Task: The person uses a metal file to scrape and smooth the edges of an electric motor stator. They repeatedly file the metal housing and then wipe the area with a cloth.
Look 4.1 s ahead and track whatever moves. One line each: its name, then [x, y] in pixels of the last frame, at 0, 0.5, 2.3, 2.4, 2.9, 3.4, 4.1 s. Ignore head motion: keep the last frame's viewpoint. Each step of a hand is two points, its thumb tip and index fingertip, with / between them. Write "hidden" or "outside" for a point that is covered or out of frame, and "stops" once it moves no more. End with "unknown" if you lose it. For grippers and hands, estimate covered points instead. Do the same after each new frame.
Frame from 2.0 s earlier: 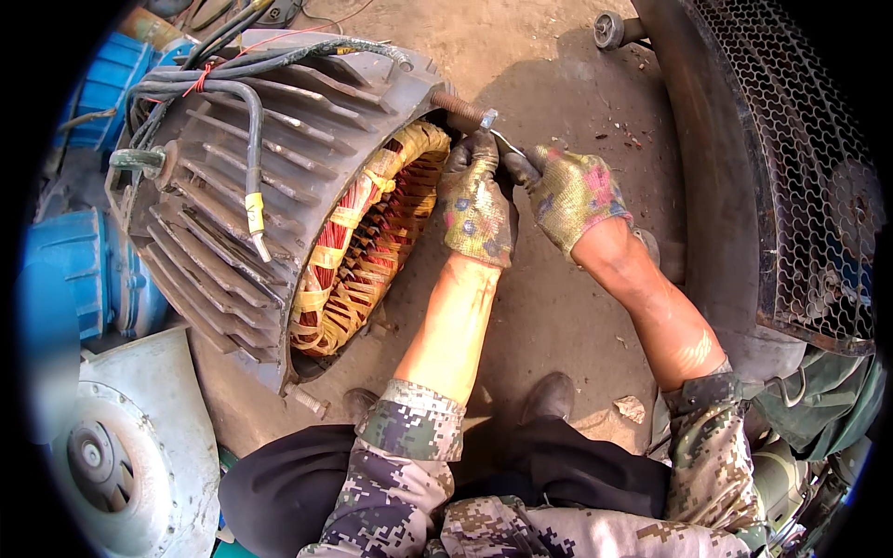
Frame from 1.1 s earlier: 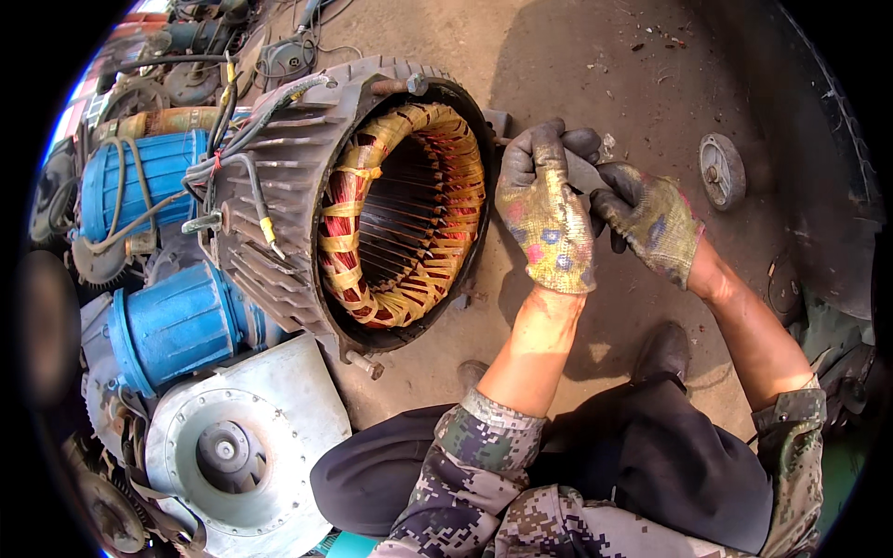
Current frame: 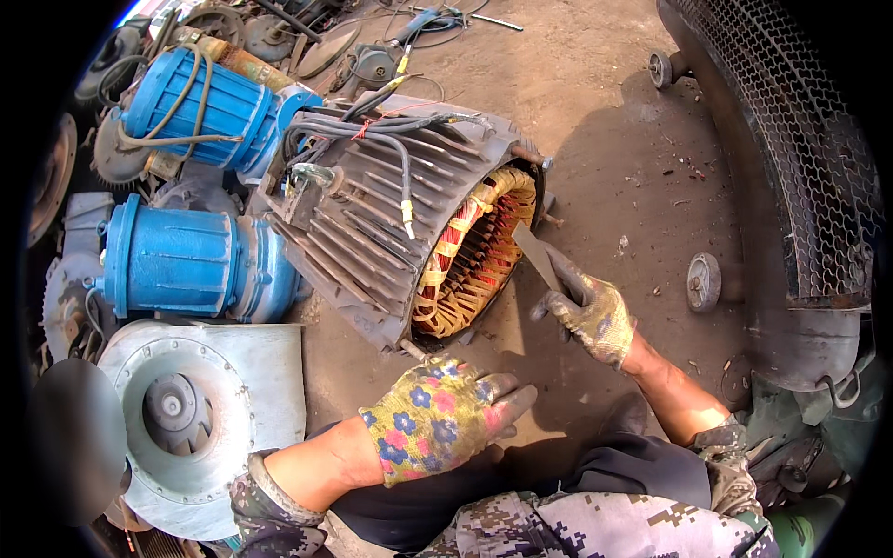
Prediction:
flat metal file: [544, 265] [530, 257] [409, 395] [383, 403] [377, 375] [385, 367] [382, 354]
left hand: [492, 433]/[518, 397] [493, 396]/[493, 351] [387, 404]/[393, 416] [388, 384]/[371, 394] [395, 344]/[364, 353] [394, 338]/[365, 352] [392, 329]/[364, 349]
right hand: [550, 298]/[542, 248] [540, 295]/[530, 242] [390, 443]/[415, 412] [369, 432]/[394, 399] [375, 395]/[388, 371] [366, 390]/[378, 369] [366, 382]/[380, 363]

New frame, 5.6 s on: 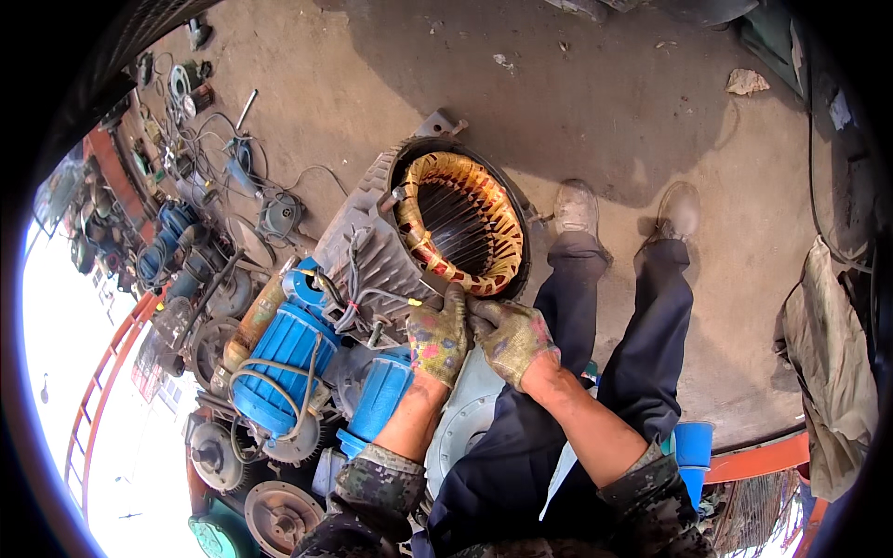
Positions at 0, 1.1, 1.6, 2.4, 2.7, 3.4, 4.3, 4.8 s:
flat metal file: [469, 301] [465, 276] hidden hidden hidden hidden hidden hidden
left hand: [457, 286]/[461, 312] [384, 257]/[391, 230] [445, 317]/[467, 278] [454, 298]/[450, 245] [456, 296]/[452, 244] [456, 287]/[449, 237] [482, 316]/[486, 274] [473, 310]/[473, 267]
right hand: [477, 323]/[472, 307] [484, 297]/[482, 278] [452, 319]/[451, 304] [438, 294]/[438, 286] [439, 293]/[436, 283] [432, 282]/[430, 275] [474, 327]/[474, 318] [463, 313]/[461, 303]

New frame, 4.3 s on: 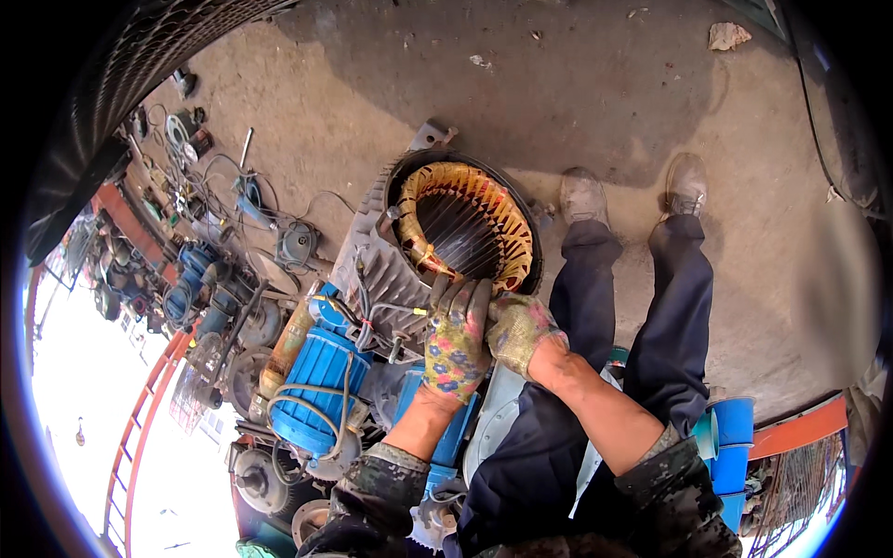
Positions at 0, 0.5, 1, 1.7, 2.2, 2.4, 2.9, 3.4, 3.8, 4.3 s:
flat metal file: hidden hidden hidden hidden hidden [471, 297] [520, 330] [488, 316] [473, 308] [451, 298]
left hand: [494, 320]/[491, 280] [484, 316]/[476, 275] [529, 360]/[544, 318] [504, 329]/[505, 292] [489, 326]/[490, 291] [454, 305]/[458, 265] [473, 358]/[482, 329] [536, 355]/[542, 313] [529, 349]/[528, 307] [509, 339]/[500, 292]
right hand: [490, 332]/[489, 323] [476, 320]/[474, 310] [541, 359]/[538, 354] [507, 340]/[502, 324] [496, 339]/[491, 328] [469, 303]/[462, 290] [543, 353]/[538, 335] [540, 356]/[539, 339] [528, 355]/[527, 342] [510, 342]/[507, 332]

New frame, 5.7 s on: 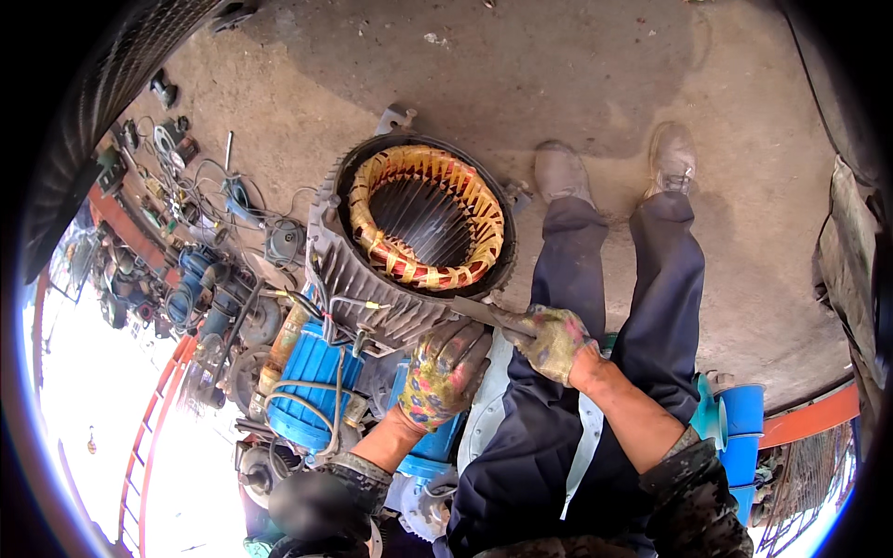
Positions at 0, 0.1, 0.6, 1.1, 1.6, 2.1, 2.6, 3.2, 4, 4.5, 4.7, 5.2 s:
flat metal file: [495, 315] [488, 313] [479, 310] [475, 321] [519, 365] [573, 297] [605, 282] [591, 288] [534, 205] [532, 211] [530, 214] [527, 219]
left hand: [479, 364]/[487, 337] [484, 358]/[492, 326] [479, 349]/[486, 314] [469, 352]/[475, 324] [335, 252]/[347, 237] [439, 330]/[442, 327] [600, 351]/[592, 328] [567, 288]/[567, 281] [538, 207]/[563, 194] [525, 202]/[535, 177] [522, 203]/[534, 184] [534, 208]/[548, 200]
right hand: [512, 337]/[500, 316] [509, 336]/[497, 323] [505, 337]/[493, 319] [490, 337]/[482, 318] [535, 382]/[522, 359] [584, 330]/[577, 302] [620, 309]/[615, 298] [629, 309]/[622, 300] [551, 205]/[532, 194] [560, 207]/[551, 204] [558, 209]/[545, 204] [559, 215]/[544, 206]

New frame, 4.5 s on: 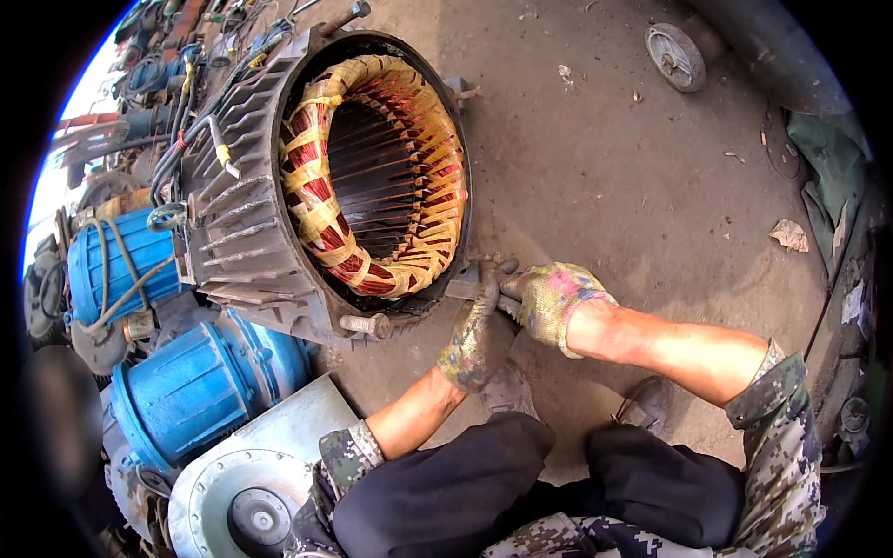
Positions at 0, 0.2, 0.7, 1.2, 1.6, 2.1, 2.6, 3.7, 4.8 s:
flat metal file: [483, 290] [479, 291] [471, 293] [475, 293] [472, 298] [469, 295] [486, 286] [442, 318] [481, 322]
left hand: [487, 273]/[516, 262] [480, 273]/[508, 268] [493, 287]/[511, 294] [510, 296]/[515, 291] [500, 294]/[509, 295] [489, 286]/[512, 292] [517, 288]/[513, 280] [476, 303]/[485, 308] [475, 363]/[475, 364]
right hand: [518, 310]/[509, 301] [518, 309]/[504, 294] [513, 317]/[500, 296] [510, 311]/[508, 302] [523, 322]/[498, 291] [513, 315]/[506, 296] [526, 299]/[510, 277] [528, 355]/[517, 348] [535, 323]/[499, 294]

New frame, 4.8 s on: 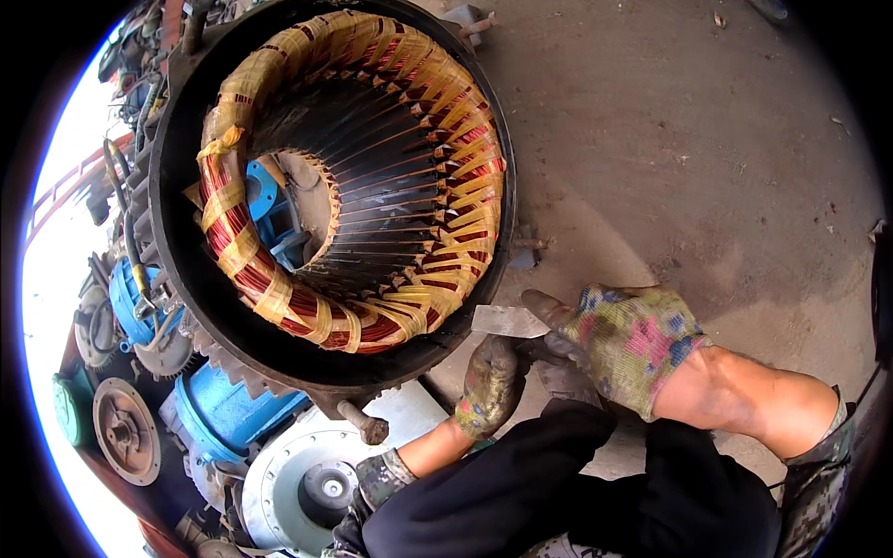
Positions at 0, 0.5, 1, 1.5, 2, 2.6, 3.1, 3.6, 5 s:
flat metal file: [533, 325] [515, 308] [500, 336] [500, 352] [511, 363] [441, 343] [562, 319] [291, 105] [247, 164]
left hand: [530, 360]/[530, 360] [517, 314]/[553, 284] [497, 336]/[540, 324] [490, 367]/[529, 317] [511, 371]/[529, 319] [492, 459]/[516, 380] [401, 469]/[360, 461] [358, 477]/[349, 431] [338, 470]/[320, 415]
right hand: [594, 352]/[551, 309] [578, 355]/[553, 326] [556, 404]/[537, 374] [570, 405]/[534, 369] [587, 392]/[529, 353] [472, 407]/[441, 342] [531, 354]/[536, 259] [334, 217]/[321, 181] [297, 275]/[298, 237]

